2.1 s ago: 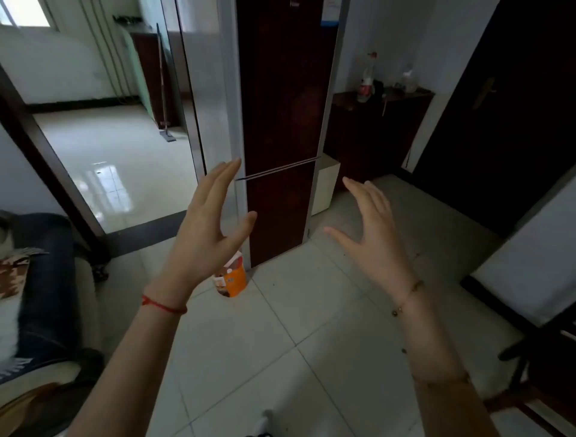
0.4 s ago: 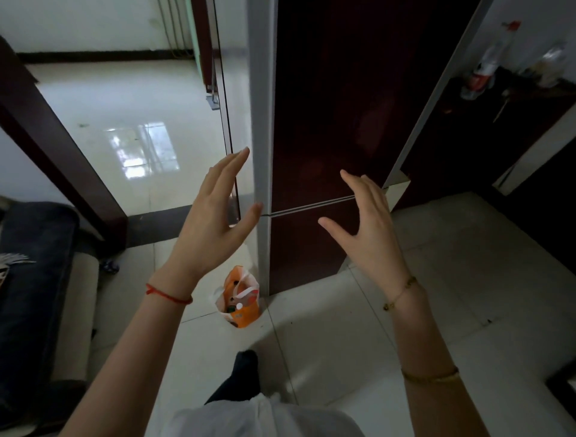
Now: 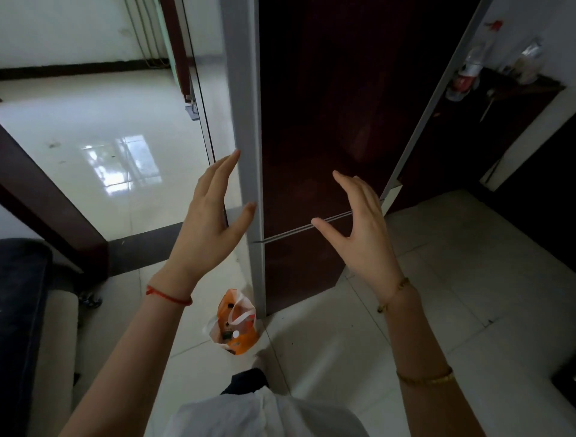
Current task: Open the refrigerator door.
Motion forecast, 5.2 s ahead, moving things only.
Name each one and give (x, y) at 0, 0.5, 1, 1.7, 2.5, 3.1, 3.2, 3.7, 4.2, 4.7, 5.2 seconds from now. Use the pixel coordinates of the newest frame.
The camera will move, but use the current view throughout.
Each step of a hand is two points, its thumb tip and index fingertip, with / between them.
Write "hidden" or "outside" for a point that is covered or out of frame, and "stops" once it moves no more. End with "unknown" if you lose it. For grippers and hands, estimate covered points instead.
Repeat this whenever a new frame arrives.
dark red upper refrigerator door: (347, 99) (347, 99) (347, 99) (349, 71) (348, 86) (418, 109) (433, 115) (535, 129) outside outside outside
left hand: (254, 201)/(236, 154) (242, 151)/(220, 109) (254, 143)/(227, 100) (236, 131)/(230, 104) (269, 162)/(270, 149) (365, 195)/(378, 191) (392, 206)/(404, 202) (480, 232)/(512, 205) (538, 232)/(575, 196) outside outside
right hand: (315, 217)/(336, 172) (279, 159)/(300, 124) (258, 143)/(281, 104) (247, 145)/(265, 107) (276, 165)/(314, 135) (376, 213)/(429, 187) (404, 224)/(461, 196) (543, 259)/outside outside outside outside

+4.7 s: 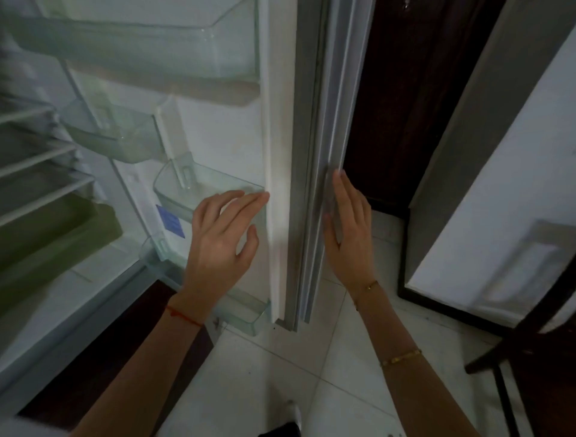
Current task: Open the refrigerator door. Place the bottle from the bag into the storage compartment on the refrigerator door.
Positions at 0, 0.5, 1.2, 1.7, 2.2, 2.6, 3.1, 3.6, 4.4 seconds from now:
dark red upper refrigerator door: (216, 126) (234, 103) (249, 85) (256, 81) (252, 77) (258, 75) (275, 80) stops
left hand: (248, 222)/(260, 194) (292, 183)/(303, 159) (309, 151)/(314, 128) (304, 133)/(307, 114) (300, 125)/(297, 104) (302, 126)/(297, 106) (311, 131)/(302, 107) (287, 202)/(268, 171) (216, 387)/(156, 380)
right hand: (328, 213)/(340, 175) (343, 166)/(352, 138) (338, 129)/(341, 109) (324, 110)/(323, 94) (314, 103)/(311, 88) (316, 104)/(312, 90) (327, 116)/(324, 101) (307, 186)/(290, 166) (219, 330)/(177, 311)

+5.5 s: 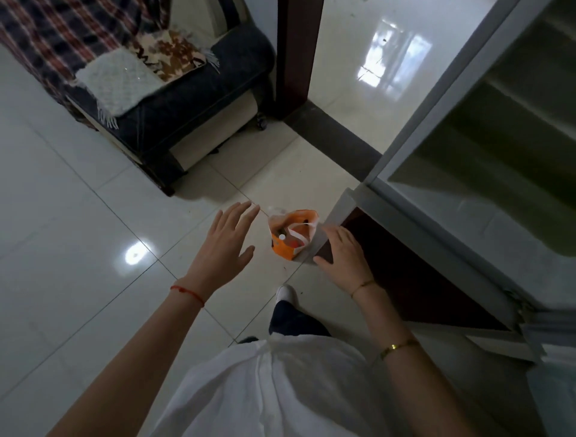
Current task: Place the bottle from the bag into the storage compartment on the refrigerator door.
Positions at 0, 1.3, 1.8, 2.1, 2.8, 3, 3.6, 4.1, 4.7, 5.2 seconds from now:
orange bag with white handles: (293, 234) (294, 230) (291, 230) (287, 229) (289, 234) (294, 242) (314, 293) (350, 337) (432, 428) outside
red-capped bottle with blue and red label: hidden (288, 222) (288, 222) (285, 225) (285, 225) (289, 233) (310, 286) (367, 353) outside outside
white-capped bottle with orange label: (282, 237) (282, 237) (282, 237) (283, 241) (280, 250) (282, 260) (295, 303) hidden hidden hidden
red-capped bottle with red and white label: hidden hidden hidden (292, 223) (297, 224) (303, 233) (327, 300) (370, 386) outside hidden
red-capped clear bottle: hidden hidden (292, 238) (294, 236) (296, 245) (301, 256) (312, 316) (351, 380) outside hidden
left hand: (254, 247)/(255, 206) (276, 218)/(273, 207) (278, 216)/(276, 221) (276, 216)/(271, 223) (273, 197)/(271, 210) (277, 203)/(274, 218) (339, 233)/(339, 247) (439, 313)/(438, 326) outside outside
right hand: (315, 256)/(322, 226) (292, 233)/(296, 226) (297, 222)/(298, 229) (302, 225)/(300, 229) (313, 219)/(312, 234) (325, 232)/(324, 247) (373, 301)/(352, 309) (415, 404)/(390, 405) outside outside

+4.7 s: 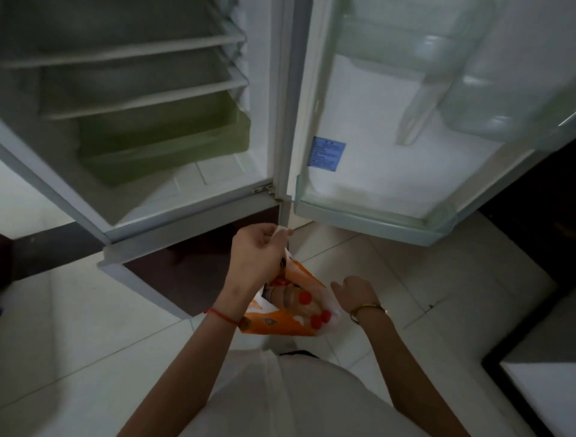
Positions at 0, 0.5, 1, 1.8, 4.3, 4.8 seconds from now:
orange bag with white handles: (286, 302) (322, 272) (317, 249) (320, 238) (295, 253) (295, 244)
red-capped bottle with blue and red label: (292, 296) (317, 271) (307, 261) (367, 180) (318, 170) (318, 170)
green-capped bottle with green label: hidden hidden hidden hidden (279, 253) (318, 257)
red-capped bottle with red and white label: (313, 309) hidden hidden (331, 233) hidden hidden
red-capped clear bottle: (311, 320) hidden hidden (343, 250) hidden hidden
left hand: (285, 228)/(293, 239) (321, 204)/(328, 212) (315, 178)/(308, 199) (327, 176)/(319, 187) (293, 176)/(314, 176) (304, 176)/(324, 177)
right hand: (333, 282)/(343, 292) (327, 267)/(330, 265) (314, 256)/(319, 249) (381, 155)/(393, 156) (276, 234)/(284, 236) (298, 239)/(308, 251)

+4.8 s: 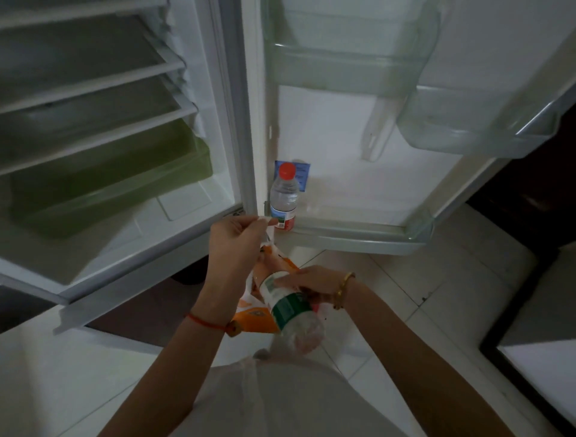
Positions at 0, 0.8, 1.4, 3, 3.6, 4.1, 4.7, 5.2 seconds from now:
orange bag with white handles: (261, 302) (280, 275) (284, 271) (261, 302) (263, 306) (313, 299) (361, 292) (374, 296)
green-capped bottle with green label: (290, 308) (342, 188) (315, 198) stops
white-capped bottle with orange label: hidden hidden hidden (287, 289) (308, 258) (362, 205) (352, 206) (352, 207)
red-capped bottle with red and white label: hidden (298, 246) (301, 241) hidden (266, 294) (335, 295) (402, 282) (425, 291)
red-capped clear bottle: hidden (305, 267) (307, 269) hidden (286, 308) (331, 317) (384, 300) (397, 309)
left hand: (263, 220)/(283, 221) (264, 203)/(276, 204) (269, 207)/(281, 214) (252, 228)/(267, 233) (277, 224)/(269, 244) (303, 225)/(319, 244) (342, 226)/(351, 224) (352, 226)/(364, 225)
right hand: (271, 280)/(285, 286) (329, 196)/(353, 184) (301, 209)/(324, 193) (280, 282)/(287, 283) (311, 238)/(326, 228) (373, 193)/(380, 177) (345, 176)/(367, 182) (354, 270)/(367, 282)

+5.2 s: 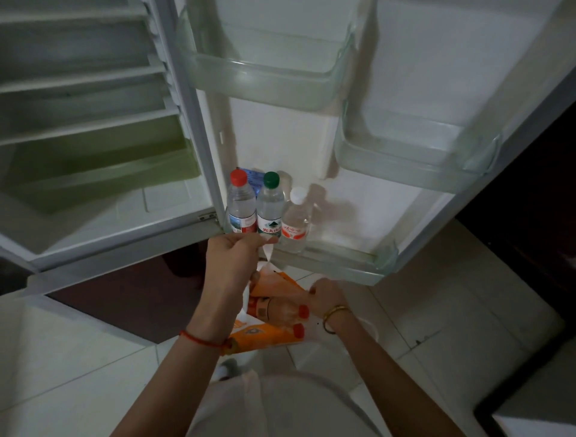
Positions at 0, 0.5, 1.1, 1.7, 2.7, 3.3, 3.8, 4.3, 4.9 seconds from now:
orange bag with white handles: (270, 314) (285, 319) (290, 318) (288, 318) (300, 325) (305, 334) (305, 337) (296, 331) (308, 328)
red-capped bottle with red and white label: (276, 311) (285, 311) (298, 300) (371, 259) (335, 238) stops
red-capped clear bottle: (291, 332) (311, 333) (306, 320) (301, 309) (319, 319) (306, 319) (305, 324) (304, 330) (322, 307)
left hand: (265, 237)/(278, 239) (276, 243)/(290, 243) (257, 234)/(273, 239) (293, 241)/(304, 251) (290, 245)/(302, 247) (297, 250)/(311, 250) (296, 253)/(308, 263) (279, 247)/(291, 252) (297, 246)/(307, 250)
right hand: (301, 289)/(312, 304) (303, 305)/(312, 310) (303, 295)/(304, 289) (363, 220)/(374, 215) (324, 207)/(339, 198) (318, 326)/(321, 326) unknown

